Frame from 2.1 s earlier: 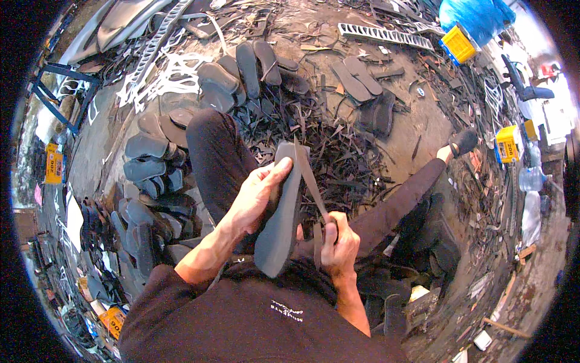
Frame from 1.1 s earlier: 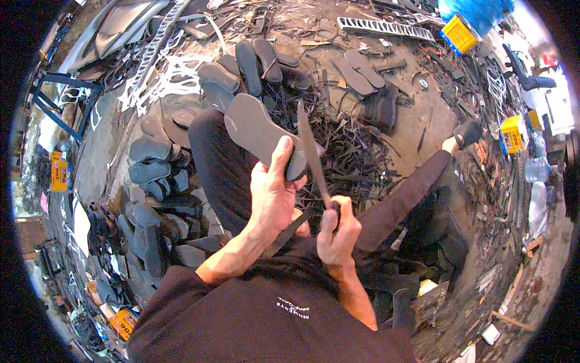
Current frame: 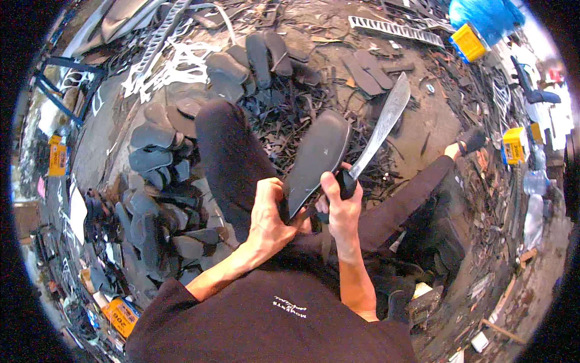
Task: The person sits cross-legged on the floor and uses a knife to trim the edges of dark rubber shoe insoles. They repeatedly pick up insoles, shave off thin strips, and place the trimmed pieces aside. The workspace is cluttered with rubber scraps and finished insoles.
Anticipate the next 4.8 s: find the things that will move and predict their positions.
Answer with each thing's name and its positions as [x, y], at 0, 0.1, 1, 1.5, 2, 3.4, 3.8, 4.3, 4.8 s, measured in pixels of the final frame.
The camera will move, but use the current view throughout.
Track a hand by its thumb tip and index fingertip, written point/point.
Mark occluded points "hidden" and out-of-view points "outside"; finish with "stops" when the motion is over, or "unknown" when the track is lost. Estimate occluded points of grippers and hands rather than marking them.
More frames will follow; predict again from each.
long knife with black handle: [373, 143] [376, 140] [398, 131] [341, 151] [319, 200] [309, 129] [310, 198] [316, 179] [318, 178]
dark rubber insole: hidden hidden [381, 110] [305, 121] [262, 131] [276, 162] [276, 217] [299, 232] [292, 227]
dark rubber insole: hidden hidden [394, 114] [327, 115] [304, 112] [333, 139] stops
left hand: [303, 211]/[284, 184] [307, 214]/[281, 176] [160, 191]/[160, 187] [306, 142]/[297, 135] [275, 131]/[269, 133] [271, 170]/[276, 163] [278, 153]/[290, 166] [325, 203]/[328, 202] [307, 181]/[311, 194]
right hand: [326, 175]/[328, 165] [335, 166]/[335, 159] [391, 127]/[395, 135] [326, 188]/[332, 180] [320, 232]/[328, 222] [286, 185]/[290, 167] [327, 224]/[327, 217] [360, 213]/[370, 213] [358, 218]/[364, 222]

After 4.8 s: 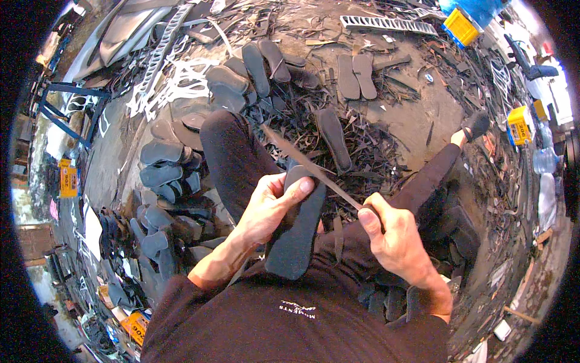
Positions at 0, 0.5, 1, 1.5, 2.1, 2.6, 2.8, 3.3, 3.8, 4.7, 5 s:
long knife with black handle: [319, 176] [318, 180] [375, 127] [318, 191] [295, 179] [321, 104] [332, 123] [324, 172] [326, 162] [323, 169] [316, 185]
dark rubber insole: [296, 224] [324, 240] [261, 114] [274, 135] [266, 154] [294, 166] [298, 180] [299, 194] [280, 190] [268, 137] [265, 142]
left hand: [308, 179]/[314, 192] [357, 219]/[356, 227] [282, 136]/[285, 134] [281, 142]/[293, 142] [276, 176]/[274, 165] [305, 196]/[300, 174] [296, 175]/[293, 163] [304, 149]/[306, 155] [302, 181]/[301, 167] [283, 141]/[284, 140] [283, 150]/[283, 149]
right hand: [361, 210]/[369, 215] [356, 190]/[357, 201] [389, 161]/[370, 182] [324, 220]/[330, 215] [306, 194]/[312, 206] [318, 131]/[306, 144] [307, 168]/[312, 161] [336, 199]/[336, 206] [355, 195]/[356, 210] [340, 201]/[337, 213] [330, 209]/[330, 217]

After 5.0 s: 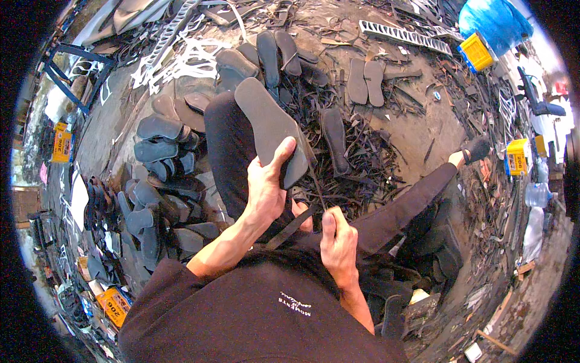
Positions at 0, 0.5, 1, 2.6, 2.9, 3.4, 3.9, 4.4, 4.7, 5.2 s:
long knife with black handle: [315, 183] [349, 144] [353, 128] [389, 123] [355, 142] [352, 174] [346, 164] [382, 150] [329, 159] [305, 164]
dark rubber insole: [272, 132] [302, 184] [255, 144] hidden hidden hidden hidden hidden hidden hidden
dark rubber insole: [335, 141] [335, 141] [335, 141] [346, 179] [312, 185] [308, 198] [298, 182] [281, 98] [279, 121] [271, 133]
left hand: [289, 143]/[288, 142] [290, 164]/[285, 130] [260, 186]/[265, 173] [348, 195]/[348, 178] [320, 141]/[324, 138] [337, 152]/[333, 154] [329, 168]/[325, 158] [255, 98]/[255, 101] [293, 129]/[292, 130] [285, 152]/[285, 152]
right hand: [326, 210]/[324, 218] [324, 182]/[320, 175] [332, 155]/[335, 152] [379, 163]/[369, 168] [328, 195]/[333, 185] [356, 187]/[350, 196] [367, 201]/[355, 215] [386, 189]/[359, 206] [338, 192]/[334, 202] [316, 187]/[317, 201]

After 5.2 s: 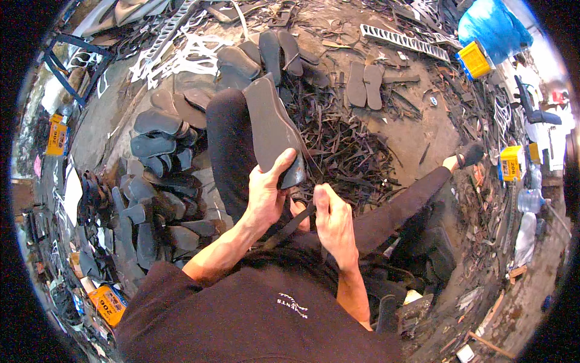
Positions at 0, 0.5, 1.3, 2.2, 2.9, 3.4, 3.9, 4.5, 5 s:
long knife with black handle: [308, 163] [284, 134] [319, 164] [309, 160] [345, 148] [319, 173] [290, 159] [380, 158] [383, 114]
dark rubber insole: [274, 132] [265, 141] [281, 206] [301, 231] [290, 125] [289, 137] [273, 157] [329, 180] hidden
left hand: [289, 151]/[288, 151] [272, 166]/[274, 162] [291, 146]/[302, 156] [339, 220]/[341, 214] [309, 138]/[315, 138] [305, 156]/[311, 152] [286, 193]/[286, 183] [304, 217]/[309, 215] [138, 215]/[133, 213]
right hand: [319, 187]/[318, 201] [293, 143]/[292, 152] [326, 208]/[322, 205] [354, 188]/[353, 206] [342, 194]/[341, 195] [328, 212]/[338, 208] [311, 187]/[305, 206] [351, 170]/[351, 166] [363, 117]/[363, 127]

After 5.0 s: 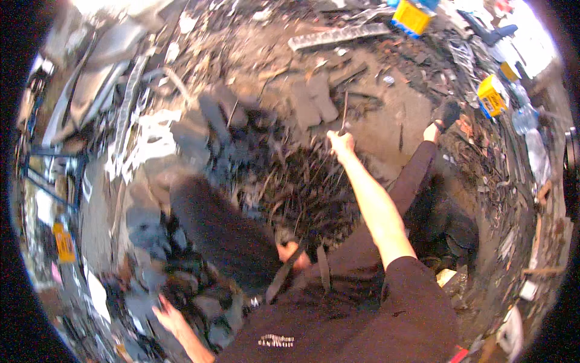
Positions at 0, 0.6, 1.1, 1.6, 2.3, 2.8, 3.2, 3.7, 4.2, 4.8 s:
long knife with black handle: [344, 120] [339, 93] [388, 166] [284, 235] [301, 226] [268, 188] [255, 183] [245, 152] [271, 203] [266, 237]
dark rubber insole: [304, 103] [310, 93] [373, 192] [218, 188] [211, 231] [209, 232] [215, 229] [229, 250] [234, 293] [226, 342]
dark rubber insole: [323, 97] [327, 92] [375, 206] [245, 161] [251, 179] [257, 179] [260, 179] [282, 185] [297, 162] [297, 162]
left hand: [162, 298]/[157, 297] [196, 216]/[190, 206] [314, 205]/[306, 188] [228, 186]/[228, 183] [245, 196]/[242, 197] [245, 201]/[240, 195] [241, 202]/[237, 195] [254, 219]/[255, 210] [236, 213]/[252, 212] [274, 259]/[287, 252]
right hand: [326, 131]/[331, 140] [322, 114]/[325, 117] [376, 166]/[383, 149] [280, 243]/[285, 227] [304, 248]/[308, 237] [290, 224]/[286, 213] [282, 216]/[275, 204] [249, 167]/[246, 164] [291, 248]/[287, 243] [318, 268]/[326, 252]

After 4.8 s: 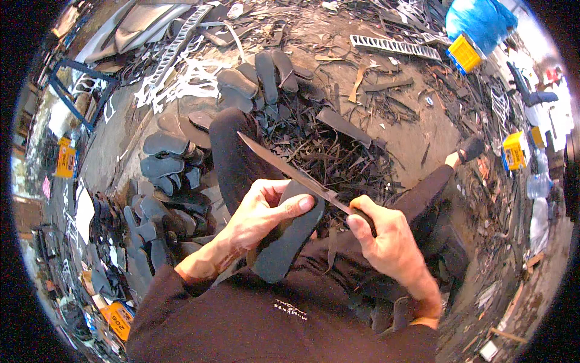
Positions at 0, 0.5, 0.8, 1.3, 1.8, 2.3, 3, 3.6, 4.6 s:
long knife with black handle: [304, 180] [344, 159] [347, 163] [306, 178] [281, 133] [319, 137] [360, 136] [346, 167] [323, 183]
dark rubber insole: [288, 231] [305, 220] [272, 136] [277, 152] [278, 159] [290, 189] [293, 205] [287, 188] [296, 227]
left hand: [310, 197]/[319, 199] [326, 187]/[322, 184] [297, 151]/[296, 152] [289, 158]/[293, 165] [284, 176]/[292, 179] [286, 153]/[293, 156] [317, 189]/[318, 182] [308, 186]/[307, 172] [321, 233]/[322, 220]
right hand: [347, 219]/[352, 211] [366, 160]/[359, 178] [351, 182]/[345, 185] [322, 215]/[326, 214] [297, 166]/[299, 169] [300, 183]/[304, 178] [367, 170]/[346, 186] [364, 202]/[356, 214] [353, 215]/[352, 226]

